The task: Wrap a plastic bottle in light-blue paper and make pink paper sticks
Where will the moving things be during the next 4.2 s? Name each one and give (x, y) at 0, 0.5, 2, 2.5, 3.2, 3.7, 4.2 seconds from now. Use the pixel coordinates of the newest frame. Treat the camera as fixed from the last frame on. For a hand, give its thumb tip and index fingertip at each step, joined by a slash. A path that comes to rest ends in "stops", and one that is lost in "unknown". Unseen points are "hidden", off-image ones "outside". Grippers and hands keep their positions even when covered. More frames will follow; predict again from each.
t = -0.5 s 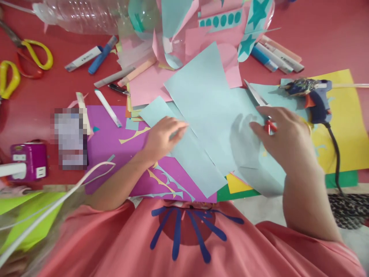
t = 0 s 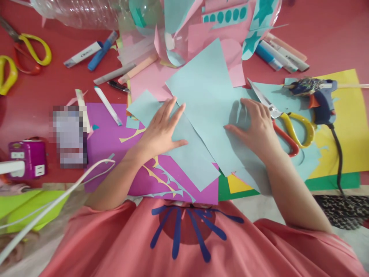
wide light-blue paper sheet: (212, 104) (218, 108) (213, 124) (184, 128) (206, 120) (227, 108) hidden
narrow light-blue paper strip: (176, 143) (176, 146) (189, 163) stops
clear plastic bottle with white cap: (81, 12) (81, 12) (81, 12) (126, 35) (193, 71) (191, 104) (197, 102)
left hand: (185, 142)/(187, 106) (179, 128)/(182, 103) (172, 116)/(168, 109) (171, 115)/(165, 108) (167, 108)/(161, 102) (171, 111)/(178, 99) unknown
right hand: (226, 125)/(237, 100) (240, 120)/(243, 102) (246, 76)/(236, 77) unknown

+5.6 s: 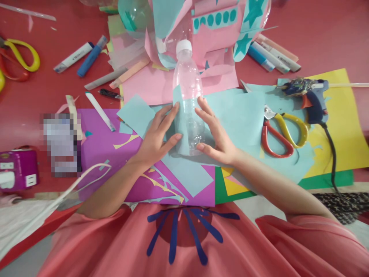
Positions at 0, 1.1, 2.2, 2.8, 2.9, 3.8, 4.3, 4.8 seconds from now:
wide light-blue paper sheet: (228, 119) (228, 120) (230, 120) (228, 118) (226, 118) (178, 129) stops
clear plastic bottle with white cap: (188, 104) (187, 105) (187, 108) (187, 109) (186, 109) (179, 104) (176, 108) (175, 108)
left hand: (181, 138)/(181, 104) (182, 140)/(182, 109) (183, 142)/(183, 108) (183, 141)/(183, 108) (181, 137)/(181, 107) (171, 122)/(177, 123) (170, 122)/(180, 122) (167, 119)/(176, 125)
right hand: (196, 150)/(194, 108) (195, 141)/(197, 99) (193, 144)/(198, 101) (193, 142)/(184, 117) (194, 142)/(184, 117) (189, 154)/(181, 126) (190, 161)/(180, 127) (188, 161)/(180, 126)

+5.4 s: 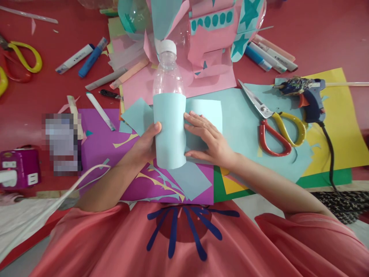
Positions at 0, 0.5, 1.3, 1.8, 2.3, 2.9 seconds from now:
wide light-blue paper sheet: (170, 131) (171, 129) (170, 132) (169, 132) (173, 132) (178, 138)
left hand: (161, 122)/(176, 123) (162, 117)/(173, 120) (164, 123)/(174, 122) (163, 123)/(170, 122) (167, 124)/(173, 122) (182, 135)/(179, 126)
right hand: (184, 159)/(179, 128) (185, 156)/(178, 126) (185, 154)/(179, 130) (188, 152)/(184, 125) unknown

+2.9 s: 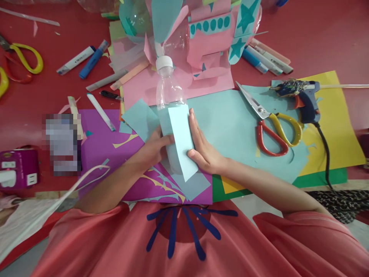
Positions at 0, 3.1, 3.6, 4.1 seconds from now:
wide light-blue paper sheet: (178, 138) (179, 138) (179, 138) (188, 134)
clear plastic bottle with white cap: (172, 114) (186, 97) (185, 94) (183, 91)
right hand: (187, 156)/(195, 115) (194, 138)/(186, 113) (194, 138)/(185, 110) (200, 129)/(190, 108)

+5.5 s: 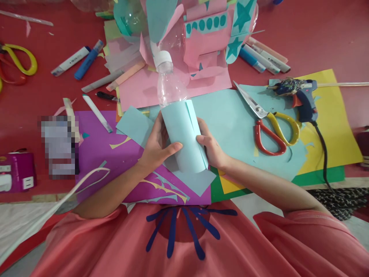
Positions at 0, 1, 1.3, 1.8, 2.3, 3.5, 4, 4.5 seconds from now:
wide light-blue paper sheet: (183, 136) (175, 136) (178, 138) (178, 138) (175, 135) (166, 135) stops
clear plastic bottle with white cap: (177, 112) (172, 107) (173, 113) (172, 112) (172, 109) (161, 110) stops
dark blue hot glue gun: (302, 94) (302, 94) (302, 94) (302, 94) (302, 94) (302, 94) (307, 88) hidden
left hand: (181, 147)/(175, 109) (171, 138)/(168, 113) (176, 140)/(172, 118) (180, 141)/(171, 117) (170, 128)/(177, 117) (162, 126)/(169, 125) (165, 123)/(169, 115) (163, 122)/(167, 124)
right hand: (194, 136)/(185, 119) (186, 140)/(184, 111) (186, 143)/(183, 110) (186, 142)/(182, 110) (181, 149)/(182, 110) (308, 113)/(315, 100) (294, 107)/(308, 108) (278, 123)/(278, 117)

